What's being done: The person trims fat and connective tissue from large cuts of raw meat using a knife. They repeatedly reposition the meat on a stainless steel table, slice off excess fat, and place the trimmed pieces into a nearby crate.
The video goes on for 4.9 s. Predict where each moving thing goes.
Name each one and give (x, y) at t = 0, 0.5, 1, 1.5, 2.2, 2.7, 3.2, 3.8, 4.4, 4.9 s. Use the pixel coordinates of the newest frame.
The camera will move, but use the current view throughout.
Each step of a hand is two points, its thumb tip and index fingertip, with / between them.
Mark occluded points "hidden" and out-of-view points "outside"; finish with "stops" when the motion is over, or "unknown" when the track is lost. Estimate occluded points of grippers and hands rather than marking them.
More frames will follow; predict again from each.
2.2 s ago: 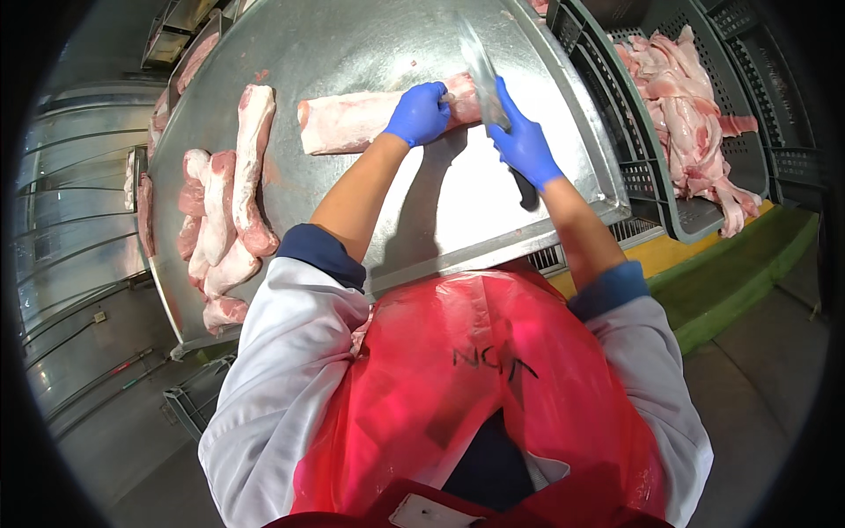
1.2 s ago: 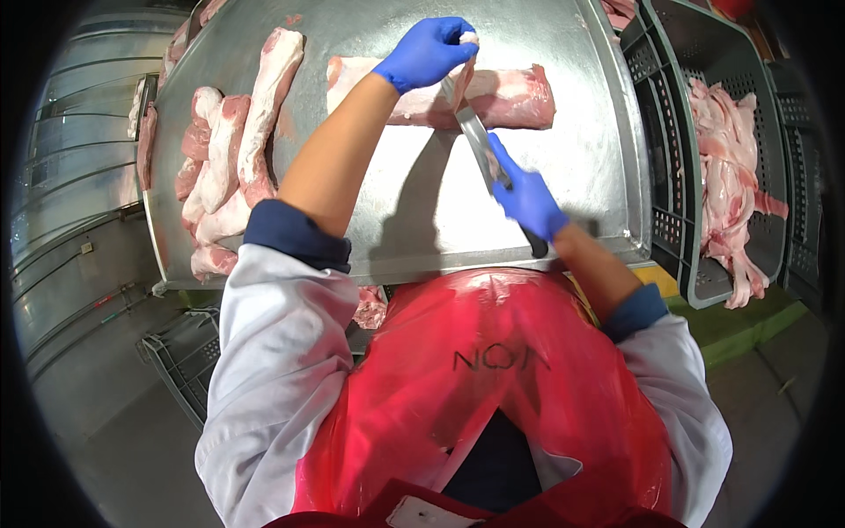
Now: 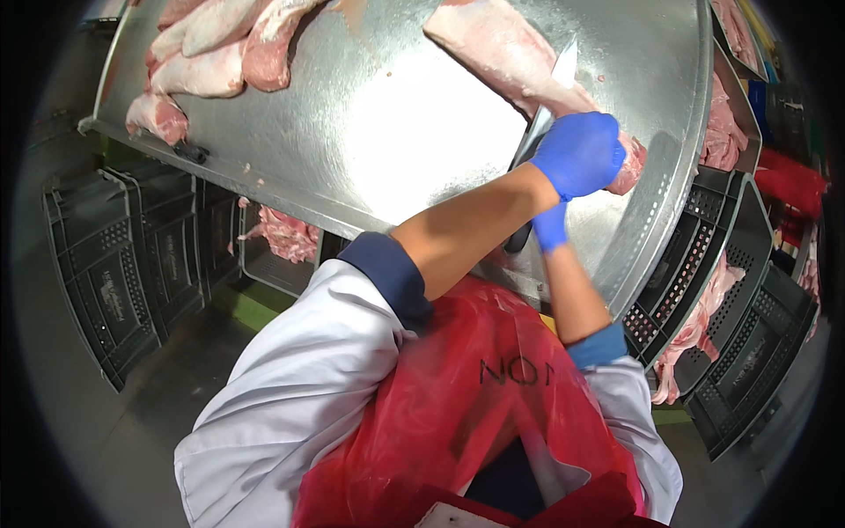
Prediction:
black-handled butcher knife: (535, 136) (514, 101) (453, 92) (405, 134) (631, 181) (596, 208) (579, 273) (609, 128) (584, 193) (573, 138)
pork loin with square-cut end: (541, 86) (530, 78) (518, 99) (528, 94) (528, 94) (524, 91) (506, 133) (501, 127) (493, 125) (477, 121)
wide strip of pork fat: (561, 96) (547, 68) (543, 48) (285, 220) (250, 245) hidden hidden hidden hidden hidden
left hand: (614, 150)/(606, 146) (656, 143)/(642, 140) (709, 165)/(694, 155) (235, 277)/(274, 181) (228, 239)/(224, 232) (492, 83)/(506, 48) (502, 143)/(498, 108) (582, 107)/(572, 104) (586, 97)/(569, 97) (605, 85)/(595, 84)
right hand: (528, 154)/(539, 139) (505, 134)/(525, 101) (443, 104)/(458, 67) (416, 167)/(421, 112) (621, 193)/(655, 175) (585, 216)/(625, 196) (569, 283)/(609, 253) (599, 145)/(628, 115) (581, 202)/(593, 155) (573, 160)/(586, 115)

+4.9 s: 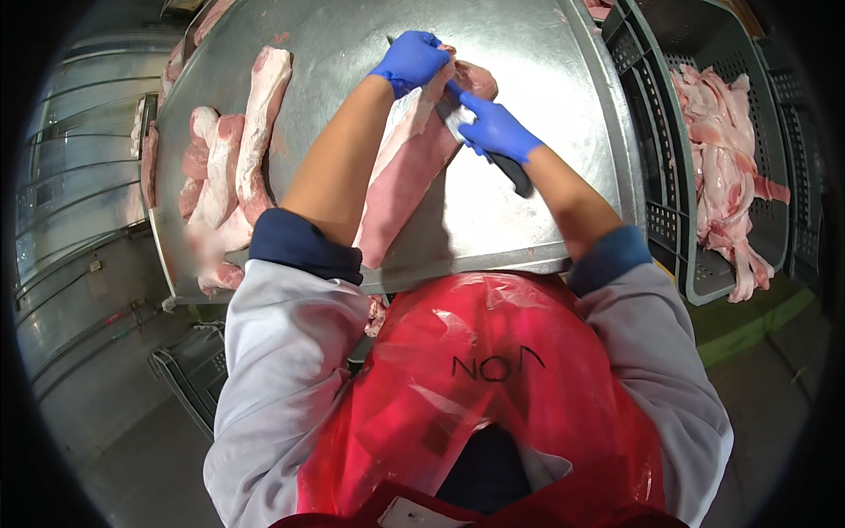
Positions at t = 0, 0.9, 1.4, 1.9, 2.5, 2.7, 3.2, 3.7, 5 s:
black-handled butcher knife: (457, 116) (432, 197) (395, 190) (388, 218) (353, 218) (371, 248) (390, 238) (368, 199) (435, 244)
pork loin with square-cut end: (416, 156) (424, 161) (406, 161) (390, 171) (364, 191) (357, 199) (363, 198) (372, 194) (389, 172)
long thin strip of fat: (425, 99) (382, 123) (337, 163) (290, 191) (245, 234) (235, 237) (275, 258) (305, 262) (166, 303)
left hand: (442, 56)/(439, 62) (374, 32)/(376, 41) (280, 53)/(289, 39) (187, 115)/(189, 98) (132, 172)/(128, 161) (117, 184)/(113, 176) (212, 287)/(213, 282) (339, 222)/(334, 223) (113, 275)/(116, 259)
right hand: (468, 132)/(454, 89) (442, 209)/(425, 160) (416, 209)/(393, 167) (399, 236)/(374, 199) (365, 227)/(341, 195) (382, 254)/(356, 222) (412, 257)/(382, 220) (376, 214)/(359, 171) (464, 274)/(437, 224)

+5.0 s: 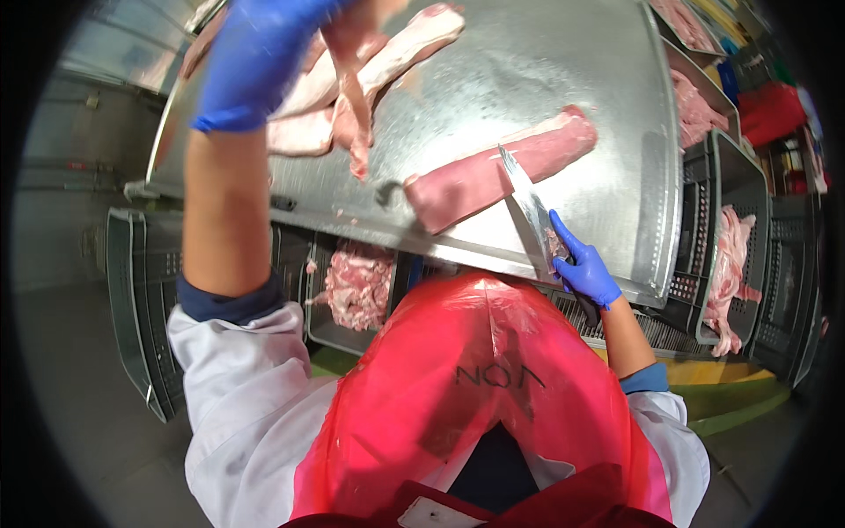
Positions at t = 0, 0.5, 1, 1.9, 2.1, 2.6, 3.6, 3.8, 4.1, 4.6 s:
black-handled butcher knife: (544, 231) (623, 280) (634, 281) (576, 167) (575, 126) (568, 178) (526, 164) (539, 216) (533, 144) (502, 182)
pork loin with square-cut end: (502, 169) (502, 169) (502, 169) (520, 161) (516, 164) (518, 157) (508, 152) (494, 163) (487, 165) (482, 164)
long thin strip of fat: (350, 79) (780, 147) hidden hidden hidden hidden hidden hidden hidden hidden
pink strip of connective tissue: hidden hidden hidden hidden hidden (566, 112) (545, 102) (460, 98) (437, 123) (467, 128)
right hand: (558, 264)/(553, 216) (623, 302)/(636, 263) (627, 303)/(649, 270) (579, 174)/(589, 143) (574, 140)/(582, 117) (574, 188)/(573, 150) (529, 173)/(530, 139) (562, 242)/(553, 197) (539, 157)/(542, 118) (501, 175)/(492, 146)

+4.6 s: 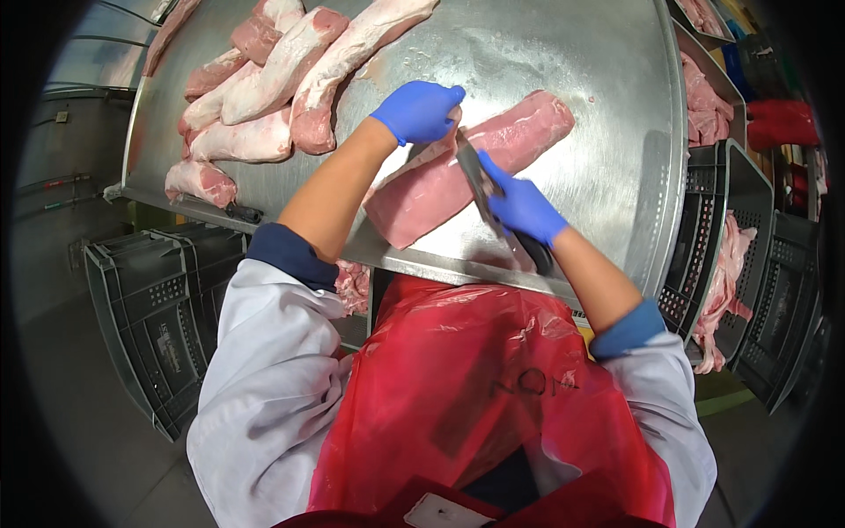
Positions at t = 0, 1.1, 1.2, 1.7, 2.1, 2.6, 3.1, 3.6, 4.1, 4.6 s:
black-handled butcher knife: (486, 194) (376, 238) (372, 240) (378, 231) (429, 269) (514, 106) (534, 122) (511, 201) (486, 185) (457, 194)
pork loin with square-cut end: (465, 168) (449, 194) (447, 193) (424, 187) (407, 191) (407, 191) (447, 178) (456, 178) (455, 182) (443, 187)
pink strip of connective tissue: (449, 129) (252, 260) (252, 268) (251, 290) (212, 330) hidden hidden hidden hidden hidden
left hand: (447, 122)/(454, 103) (178, 296)/(175, 273) (179, 309)/(175, 286) (192, 330)/(184, 310) (164, 358)/(151, 343) (395, 164)/(389, 154) (481, 132)/(479, 134) (480, 134)/(474, 136) (477, 133)/(468, 134) (443, 122)/(443, 127)
right hand: (486, 186)/(477, 150) (392, 247)/(362, 212) (390, 247)/(360, 213) (399, 238)/(364, 210) (451, 264)/(401, 243) (515, 110)/(528, 77) (526, 134)/(550, 100) (515, 208)/(516, 167) (487, 189)/(482, 146) (468, 205)/(458, 159)

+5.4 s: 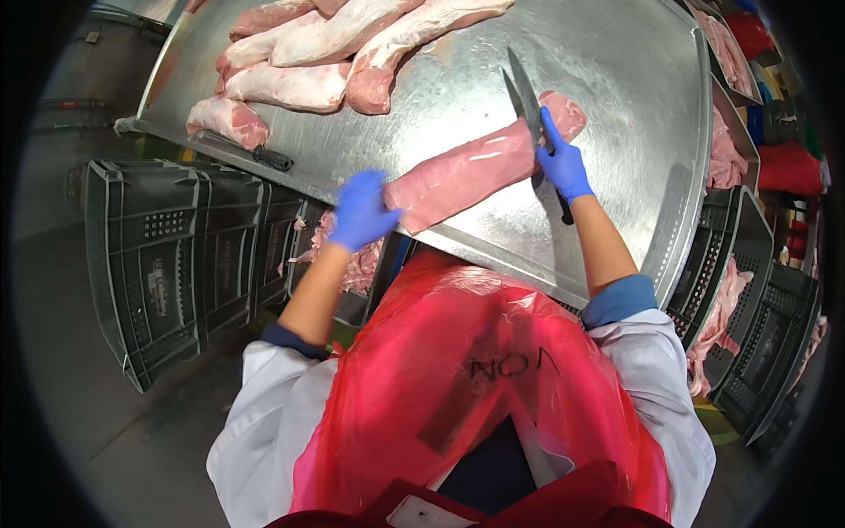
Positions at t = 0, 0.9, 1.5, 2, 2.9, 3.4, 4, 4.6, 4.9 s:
black-handled butcher knife: (539, 132) (571, 262) (610, 290) (644, 294) (658, 307) (634, 304) (614, 122) (597, 112) (582, 157)
pork loin with square-cut end: (482, 166) (555, 113) (546, 125) hidden hidden hidden hidden hidden hidden
long fat-covered pork loin: (413, 29) (413, 29) (413, 29) (438, 14) (547, 164) (519, 130) (531, 129) (534, 135) (536, 136)
left hand: (397, 213)/(381, 177) (584, 75)/(567, 53) (569, 118)/(555, 99) (514, 2)/(504, 1) (585, 157)/(574, 105) (561, 80)/(556, 55) (582, 90)/(579, 45) (585, 91)/(580, 45) (587, 88)/(573, 42)
right hand: (541, 149)/(544, 109) (571, 287)/(585, 247) (601, 313)/(620, 286) (632, 310)/(660, 284) (645, 317)/(674, 303) (620, 319)/(640, 302) (612, 128)/(624, 108) (599, 95)/(609, 77) (583, 161)/(598, 131)

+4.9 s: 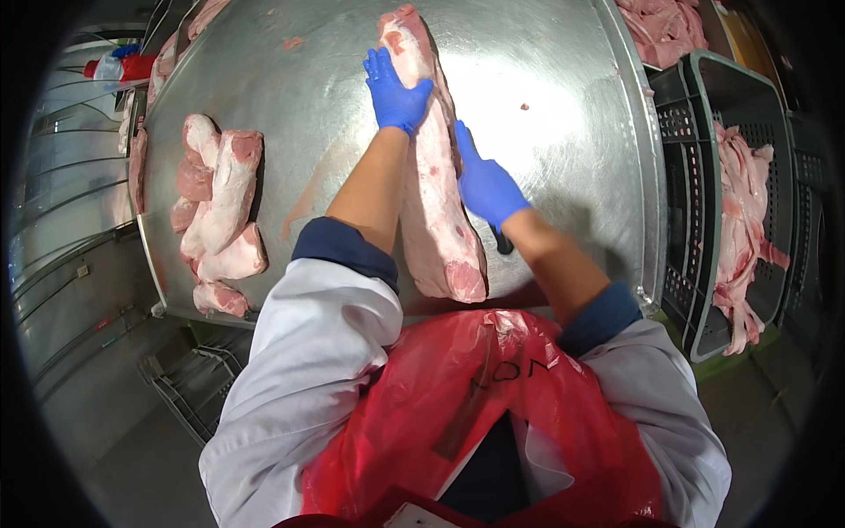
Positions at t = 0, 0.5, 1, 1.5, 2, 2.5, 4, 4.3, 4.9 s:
black-handled butcher knife: (466, 169) (515, 171) (450, 91) (445, 163) (446, 175) (512, 309) (383, 196) (397, 189) (387, 161)
long fat-covered pork loin: (430, 158) (388, 141) (393, 142) (402, 143) (405, 147) (403, 161) (367, 216) (370, 208) (363, 221)
left hand: (431, 81)/(380, 48) (358, 70)/(355, 52) (365, 64)/(346, 49) (403, 141)/(371, 106) (403, 149)/(378, 115) (413, 146)/(376, 114) (374, 253)/(365, 245) (368, 255)/(364, 252) (389, 304)/(377, 295)
right hand: (469, 173)/(467, 124) (515, 201)/(525, 151) (455, 109)/(459, 64) (447, 160)/(445, 113) (449, 178)/(438, 132) (521, 319)/(510, 280) (388, 210)/(373, 165) (406, 199)/(384, 153) (405, 169)/(371, 145)

